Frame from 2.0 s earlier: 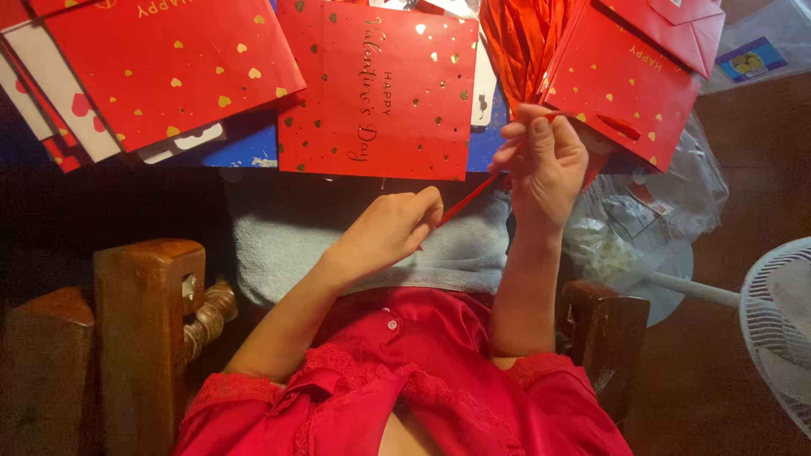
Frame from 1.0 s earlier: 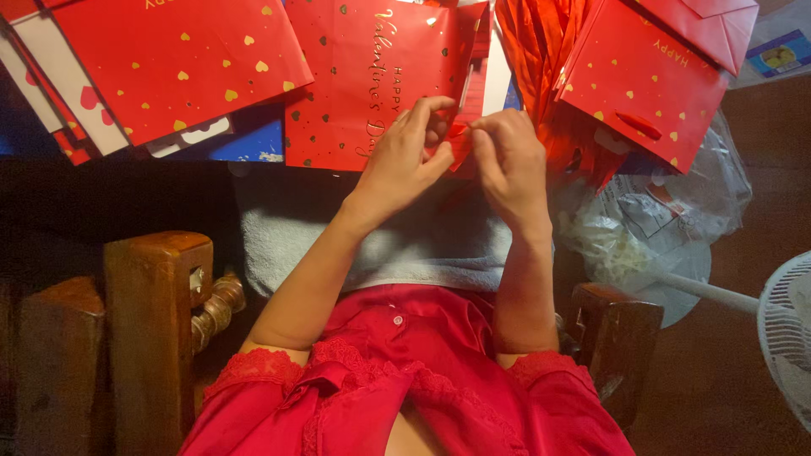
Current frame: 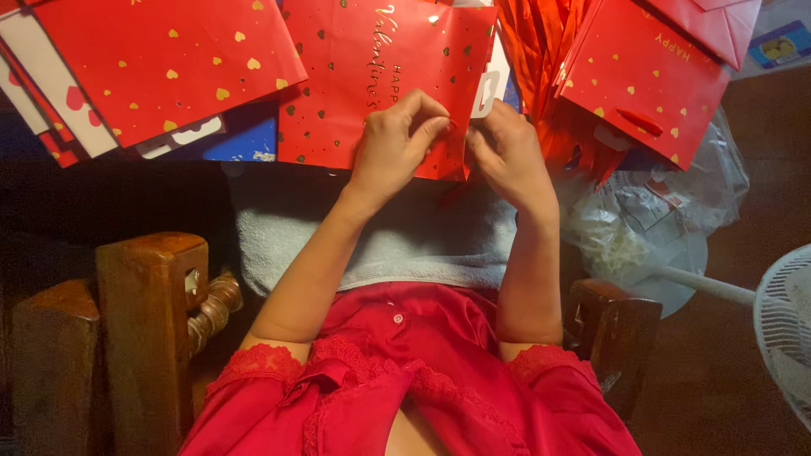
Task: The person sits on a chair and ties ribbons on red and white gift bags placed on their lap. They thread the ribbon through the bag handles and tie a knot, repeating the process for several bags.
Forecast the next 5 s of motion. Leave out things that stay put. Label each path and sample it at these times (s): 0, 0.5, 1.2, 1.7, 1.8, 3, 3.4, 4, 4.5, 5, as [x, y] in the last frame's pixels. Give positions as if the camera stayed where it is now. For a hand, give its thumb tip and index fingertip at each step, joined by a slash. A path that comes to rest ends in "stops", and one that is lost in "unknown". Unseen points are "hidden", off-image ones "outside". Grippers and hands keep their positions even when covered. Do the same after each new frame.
red Valentine's gift bag with gold hearts: [380, 86] [425, 97] [423, 126] [391, 131] [391, 130] [359, 119] [350, 114] [262, 202] [254, 208] [232, 211]
red ribbon: [461, 158] [497, 141] [498, 165] [456, 161] [454, 158] [408, 138] [385, 129] [312, 234] [285, 227] [263, 219]
left hand: [444, 116]/[443, 116] [492, 129]/[496, 102] [495, 160]/[489, 165] [458, 153]/[445, 155] [456, 148]/[443, 149] [436, 152]/[419, 152] [430, 150]/[415, 131] [334, 248]/[342, 241] [332, 253]/[335, 227] [298, 235]/[312, 245]
right hand: [470, 130]/[462, 110] [513, 146]/[505, 120] [520, 196]/[523, 174] [485, 186]/[488, 162] [487, 185]/[489, 158] [453, 185]/[453, 166] [450, 174]/[445, 161] [371, 248]/[365, 238] [365, 254]/[361, 243] [343, 262]/[344, 250]

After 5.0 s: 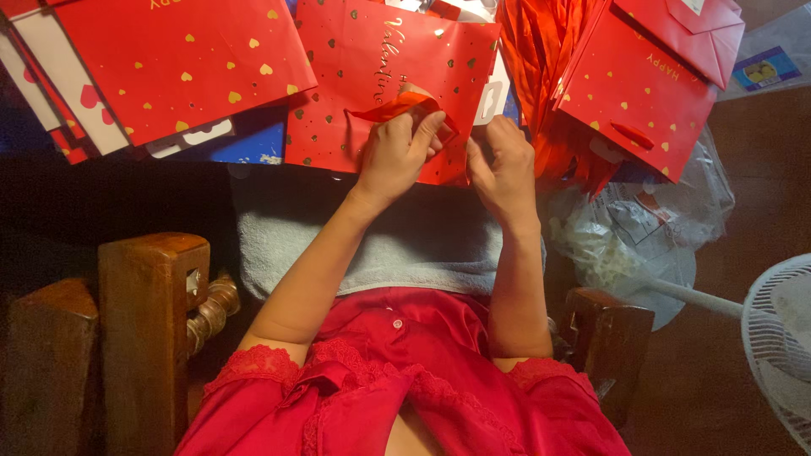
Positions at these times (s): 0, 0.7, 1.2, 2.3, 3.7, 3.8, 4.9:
red Valentine's gift bag with gold hearts: [388, 91] [388, 75] [393, 65] [430, 64] [427, 40] [413, 49] outside
red ribbon: [408, 101] [424, 38] [441, 11] [447, 34] [413, 93] [398, 103] [610, 49]
left hand: [442, 110]/[438, 131] [448, 97]/[431, 96] [452, 83]/[436, 87] [442, 32]/[449, 25] outside outside outside
right hand: [470, 140]/[472, 129] [471, 129]/[474, 114] [476, 120]/[479, 105] [526, 129]/[524, 107] [533, 102]/[537, 58] [523, 102]/[535, 50] [627, 62]/outside

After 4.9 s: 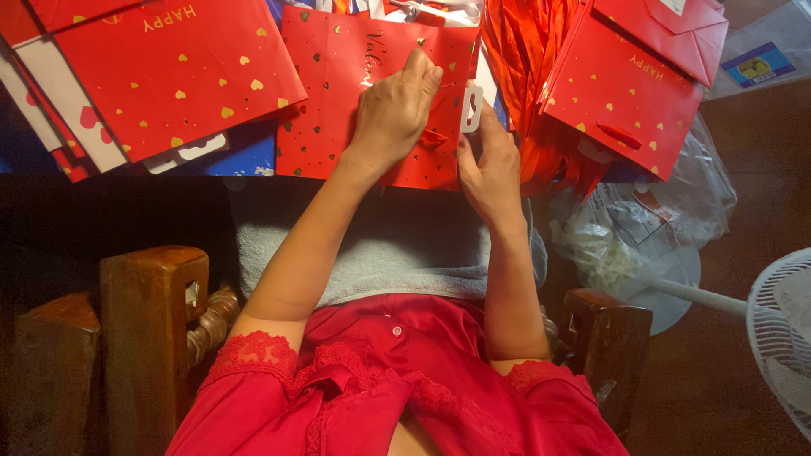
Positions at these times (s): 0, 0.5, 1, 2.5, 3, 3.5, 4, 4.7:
red Valentine's gift bag with gold hearts: [376, 100] [325, 123] [295, 113] [202, 29] [156, 39] [171, 33] [95, 58] [57, 75]
red ribbon: [431, 137] [382, 157] [354, 149] [275, 66] [233, 77] [254, 75] [192, 104] [155, 126]
left hand: [446, 58]/[430, 67] [391, 73]/[380, 92] [366, 61]/[353, 81] [283, 18]/[278, 29] [237, 25]/[238, 29] [262, 35]/[263, 37] [178, 55]/[187, 58] [134, 68]/[155, 76]
right hand: [460, 139]/[473, 93] [412, 155]/[417, 107] [386, 148]/[390, 93] outside [256, 19]/outside outside [232, 33]/[234, 10] [203, 32]/[207, 30]

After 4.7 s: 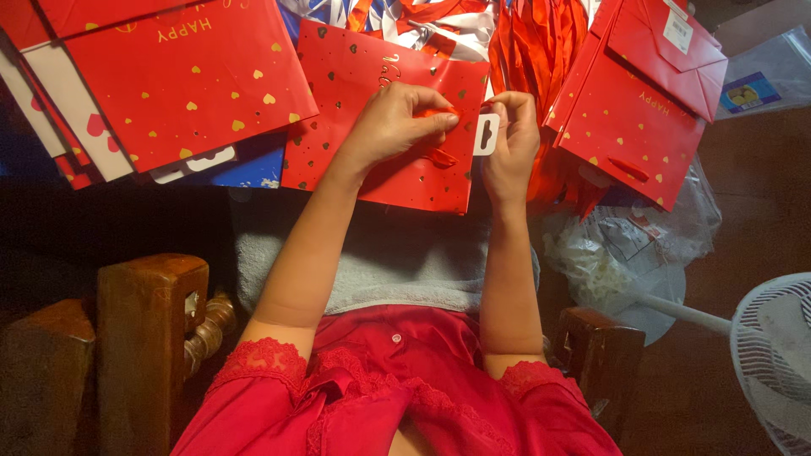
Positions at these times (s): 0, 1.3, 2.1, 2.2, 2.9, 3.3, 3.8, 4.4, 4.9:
red Valentine's gift bag with gold hearts: [383, 117] [381, 91] [351, 117] [348, 118] [312, 156] [282, 182] [291, 143] [308, 112] [352, 106]
red ribbon: [438, 153] [429, 130] [407, 152] [410, 149] [392, 177] [359, 199] [368, 163] [383, 159] [400, 154]
left hand: [453, 118]/[451, 122] [454, 68]/[451, 36] [419, 109]/[420, 87] [413, 112]/[415, 90] [373, 175]/[374, 148] [332, 201]/[335, 177] [350, 165]/[339, 123] [364, 141]/[365, 95] [372, 211]/[378, 167]
right hand: [492, 98]/[488, 95] [473, 84]/[481, 77] [463, 110]/[462, 106] [469, 107]/[466, 102] [416, 148]/[416, 141] [352, 191]/[357, 179] [367, 151]/[371, 133] [434, 113]/[435, 90] [379, 189]/[375, 168]

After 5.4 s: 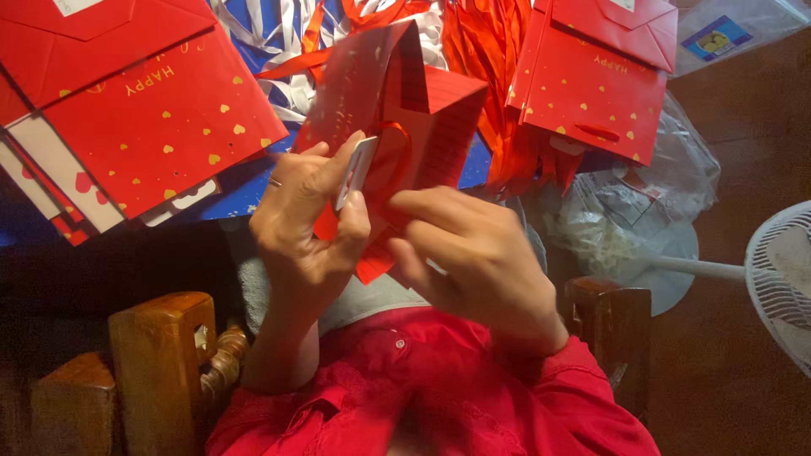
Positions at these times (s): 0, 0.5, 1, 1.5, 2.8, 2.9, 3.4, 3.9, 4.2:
red Valentine's gift bag with gold hearts: [387, 127] [434, 129] [636, 92] [560, 99] [534, 120] stops
red ribbon: [400, 146] [496, 185] hidden hidden [474, 175] stops
red Valentine's gift bag with gold hearts: [139, 82] [139, 82] [139, 82] [139, 82] [283, 141] [284, 144] [310, 138] [338, 143] [356, 146]
white gift bag with red hearts: [66, 171] [66, 171] [66, 171] [66, 171] [258, 192] [257, 193] [257, 187] [263, 191] [263, 191]
red ribbon: hidden hidden hidden hidden hidden hidden [365, 127] [410, 166] [413, 179]
left hand: [355, 191]/[362, 135] [501, 246]/[512, 214] [531, 243]/[552, 220] [375, 181]/[370, 161] [313, 187]/[307, 189] [307, 183]/[302, 183] [327, 177]/[326, 160] [403, 195]/[403, 179] [412, 192]/[421, 184]
right hand: [402, 246]/[423, 245] [520, 240]/[493, 188] [626, 170]/[637, 141] [467, 194]/[467, 171] [357, 219]/[351, 191] [363, 213]/[355, 193] [368, 140]/[370, 135] [421, 177]/[423, 175] [415, 210]/[417, 206]

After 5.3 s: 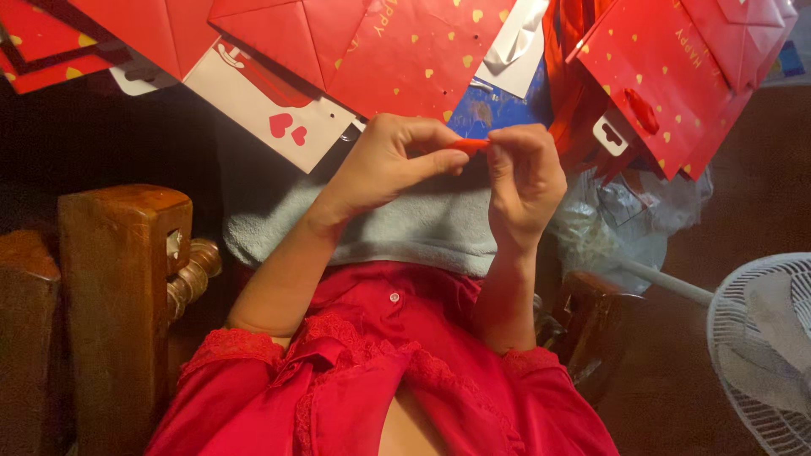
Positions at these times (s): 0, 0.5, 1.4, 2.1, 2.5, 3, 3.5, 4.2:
red Valentine's gift bag with gold hearts: [361, 41] [361, 41] [361, 41] [392, 30] [393, 30] [401, 33] stops
red ribbon: [470, 146] [492, 133] [515, 216] [482, 189] [484, 183] [488, 187] [491, 186] [491, 157]
left hand: [461, 161]/[474, 149] [471, 185]/[467, 181] [494, 137]/[492, 91] [462, 76]/[462, 65] [457, 70]/[453, 71] [472, 78]/[466, 73] [459, 65]/[457, 61] [478, 81]/[472, 75]
right hand: [492, 143]/[499, 137] [501, 151]/[484, 143] [574, 125]/[552, 107] [494, 88]/[494, 74] [482, 84]/[484, 76] [476, 92]/[482, 89] [483, 101]/[483, 90] [493, 96]/[487, 95]

